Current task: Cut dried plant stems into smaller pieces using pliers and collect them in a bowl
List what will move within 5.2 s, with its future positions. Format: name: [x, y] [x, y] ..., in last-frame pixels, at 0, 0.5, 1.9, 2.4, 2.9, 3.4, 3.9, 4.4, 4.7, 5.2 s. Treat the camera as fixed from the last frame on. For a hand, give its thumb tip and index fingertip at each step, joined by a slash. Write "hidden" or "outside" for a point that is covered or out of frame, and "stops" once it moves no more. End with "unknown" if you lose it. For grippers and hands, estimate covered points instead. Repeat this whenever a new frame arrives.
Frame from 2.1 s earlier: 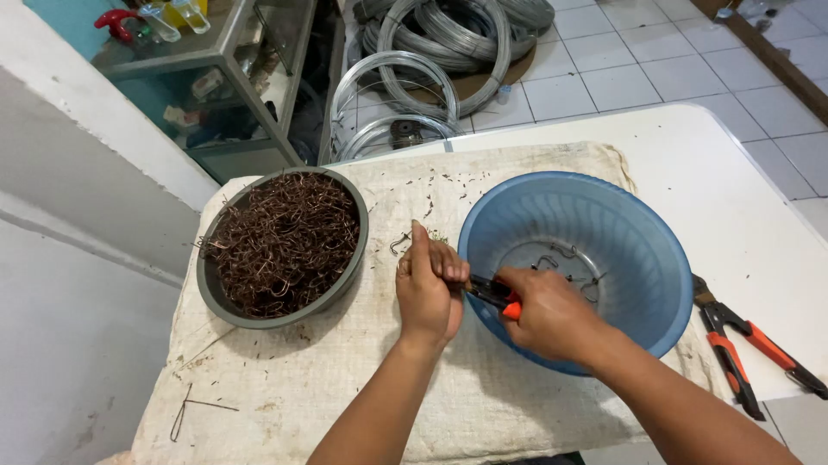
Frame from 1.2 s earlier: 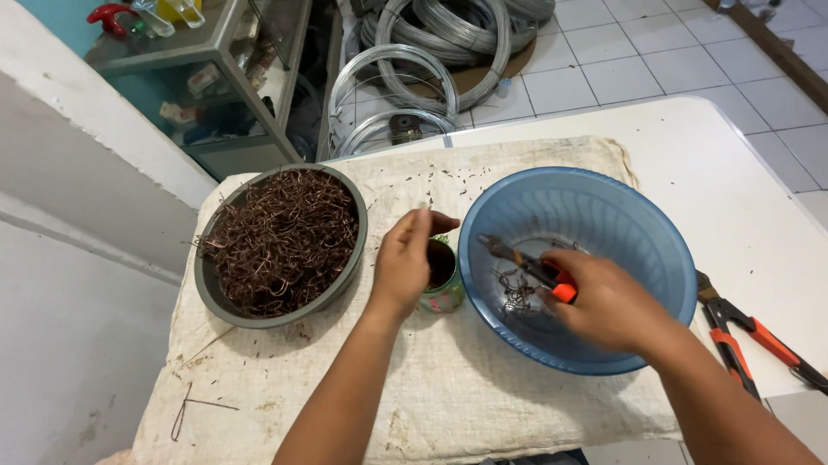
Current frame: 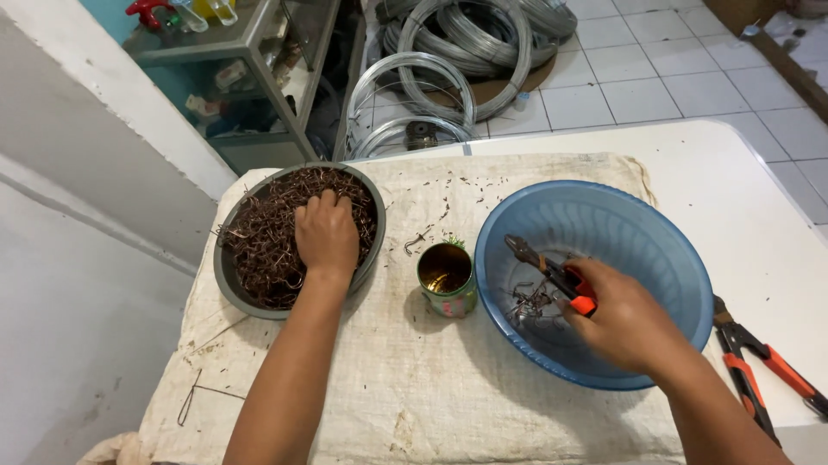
orange and black cutting pliers: [556, 275] [552, 274] [520, 279] [517, 284] [514, 289] [504, 302] [506, 303] [532, 287] [563, 277] [609, 265]
thin brown stem piece: hidden hidden [447, 245] [457, 252] [456, 256] [445, 250] [434, 245] [423, 239] hidden hidden
left hand: [337, 212]/[343, 214] [318, 209]/[325, 214] [446, 239]/[441, 218] [459, 251]/[450, 241] [448, 252]/[438, 232] [437, 232]/[464, 276] [431, 232]/[463, 272] [442, 208]/[467, 245] [479, 227]/[484, 240] [536, 261]/[525, 235]
right hand: [564, 307]/[564, 267] [561, 306]/[557, 269] [541, 316]/[534, 260] [546, 320]/[533, 263] [536, 322]/[527, 288] [522, 326]/[511, 308] [520, 327]/[509, 305] [538, 319]/[535, 294] [569, 312]/[565, 281] [600, 292]/[604, 279]

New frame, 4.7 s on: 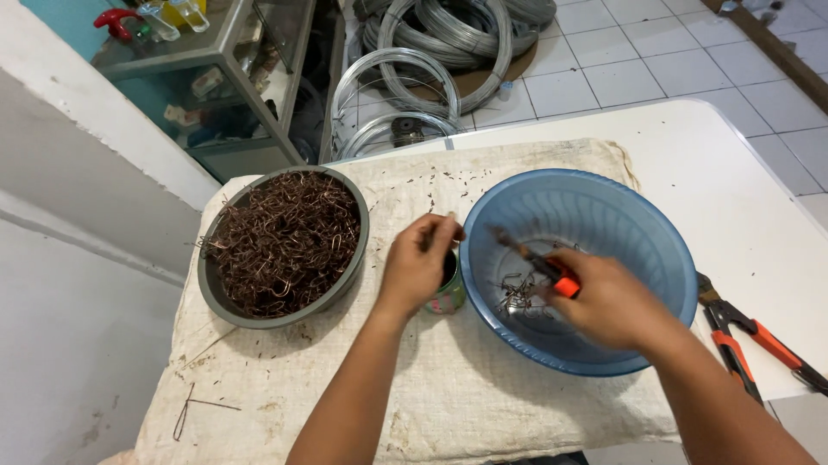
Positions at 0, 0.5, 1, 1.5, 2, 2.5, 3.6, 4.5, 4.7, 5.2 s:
orange and black cutting pliers: [543, 265] [588, 250] [516, 265] [521, 268] [518, 269] [515, 271] [492, 288] [480, 278] [483, 283] [478, 274]
thin brown stem piece: hidden hidden hidden hidden [414, 232] [450, 250] hidden hidden [406, 244] [401, 230]
left hand: [455, 221]/[462, 233] [514, 251]/[504, 225] [339, 251]/[325, 247] [321, 223]/[314, 220] [418, 245]/[410, 239] [452, 255]/[443, 254] [432, 216]/[455, 252] [410, 211]/[438, 239] [427, 218]/[444, 250] [417, 205]/[434, 236]
right hand: [550, 300]/[546, 269] [580, 278]/[585, 264] [524, 300]/[521, 252] [530, 299]/[530, 254] [536, 302]/[531, 250] [544, 305]/[532, 248] [495, 311]/[508, 320] [500, 305]/[501, 291] [490, 303]/[495, 305] [496, 301]/[494, 268]

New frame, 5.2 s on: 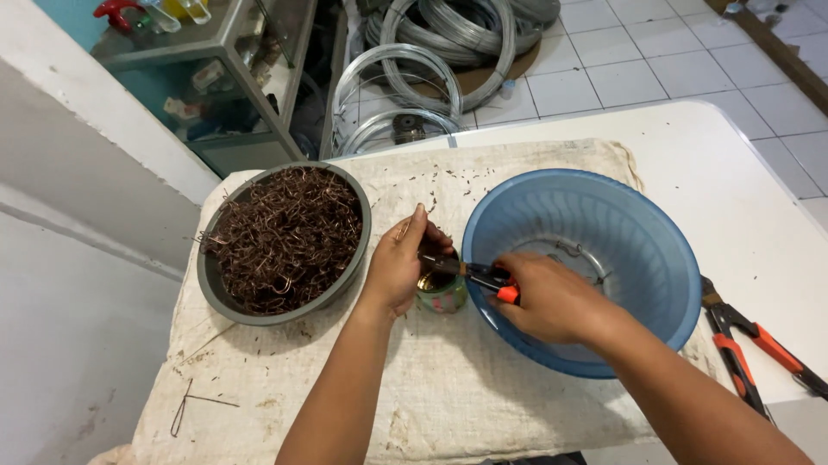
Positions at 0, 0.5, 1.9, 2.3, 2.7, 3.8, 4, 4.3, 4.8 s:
orange and black cutting pliers: [481, 275] [535, 255] [492, 261] [491, 263] [485, 260] [507, 265] [508, 264] [514, 255] [516, 263]
thin brown stem piece: [404, 230] [433, 231] hidden hidden hidden hidden hidden hidden hidden
thin brown stem piece: hidden hidden hidden hidden [359, 206] [434, 246] [436, 238] [446, 233] [452, 240]
left hand: [421, 205]/[437, 236] [466, 225]/[463, 229] [323, 197]/[326, 200] [324, 204]/[328, 210] [358, 214]/[360, 209] [436, 250]/[446, 245] [445, 236]/[447, 236] [450, 226]/[447, 226] [453, 237]/[435, 246]
right hand: [499, 304]/[497, 270] [551, 297]/[551, 243] [517, 296]/[508, 241] [516, 299]/[505, 243] [506, 294]/[500, 237] [528, 297]/[522, 240] [529, 296]/[522, 240] [537, 289]/[532, 230] [535, 296]/[527, 235]

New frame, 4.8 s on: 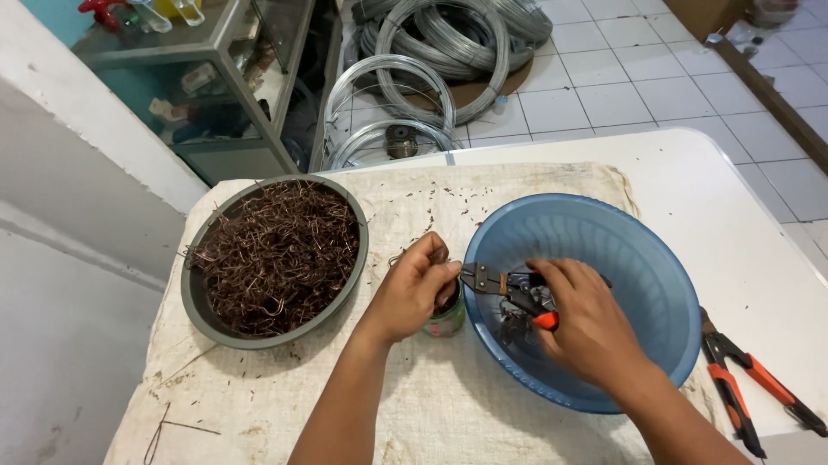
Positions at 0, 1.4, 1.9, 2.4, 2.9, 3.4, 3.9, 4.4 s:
orange and black cutting pliers: [519, 291] [486, 304] [506, 289] [571, 277] [498, 272] [470, 279] [492, 279] [514, 299]
left hand: [458, 265]/[439, 274] [423, 234]/[437, 274] [435, 236]/[456, 257] [518, 285]/[506, 254] [345, 235]/[343, 214] [312, 232]/[316, 228] [342, 217]/[326, 222] [435, 265]/[417, 272]
right hand: [537, 325]/[531, 263] [497, 328]/[496, 319] [530, 323]/[517, 276] [575, 308]/[571, 270] [521, 304]/[508, 255] [495, 306]/[482, 256] [521, 310]/[504, 258] [540, 332]/[531, 270]

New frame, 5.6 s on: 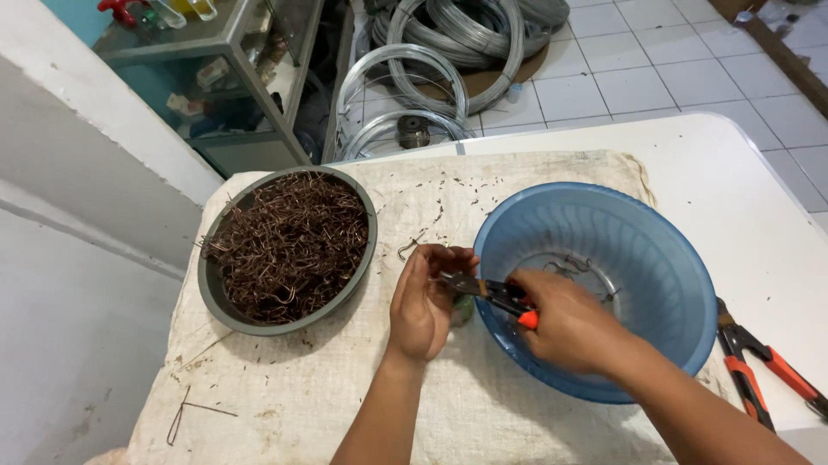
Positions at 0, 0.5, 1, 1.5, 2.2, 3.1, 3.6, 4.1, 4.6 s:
orange and black cutting pliers: [499, 294] [487, 301] [518, 287] [604, 258] [521, 280] [516, 282] [521, 287] [517, 289] [509, 291]
thin brown stem piece: hidden hidden hidden hidden hidden [421, 258] [454, 268] [449, 277] [441, 284]
left hand: [420, 257]/[451, 255] [405, 235]/[430, 272] [447, 226]/[466, 249] [510, 235]/[521, 234] [344, 250]/[354, 241] [426, 262]/[418, 263] [439, 277]/[444, 265] [438, 300]/[436, 282] [442, 312]/[435, 279]
right hand: [521, 331]/[509, 287] [505, 326]/[497, 301] [528, 316]/[524, 289] [598, 293]/[597, 275] [538, 313]/[527, 264] [539, 321]/[528, 259] [546, 320]/[537, 262] [543, 320]/[538, 260] [535, 323]/[527, 265]

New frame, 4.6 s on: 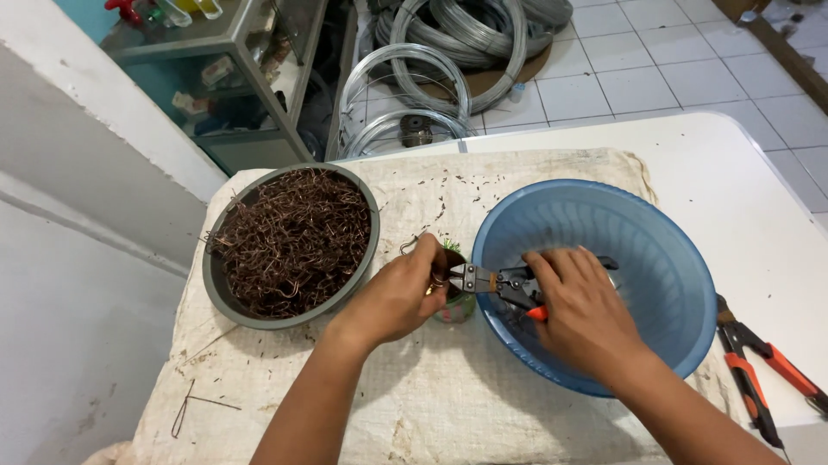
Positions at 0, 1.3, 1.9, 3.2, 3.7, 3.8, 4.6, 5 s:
orange and black cutting pliers: [510, 285] [510, 284] [606, 255] [514, 281] [526, 284] [529, 283] [538, 291] [540, 292]
thin brown stem piece: hidden hidden hidden hidden [410, 236] [426, 242] [454, 270] [471, 269]
left hand: [444, 305]/[437, 273] [438, 221]/[465, 246] [566, 289]/[537, 232] [334, 236]/[330, 244] [404, 222]/[405, 227] [417, 223]/[417, 228] [455, 253]/[454, 261] [471, 255]/[474, 270]
right hand: [536, 318]/[528, 260] [533, 318]/[522, 288] [598, 283]/[600, 254] [537, 317]/[522, 270] [543, 320]/[534, 269] [546, 321]/[537, 271] [558, 327]/[550, 271] [559, 327]/[552, 272]

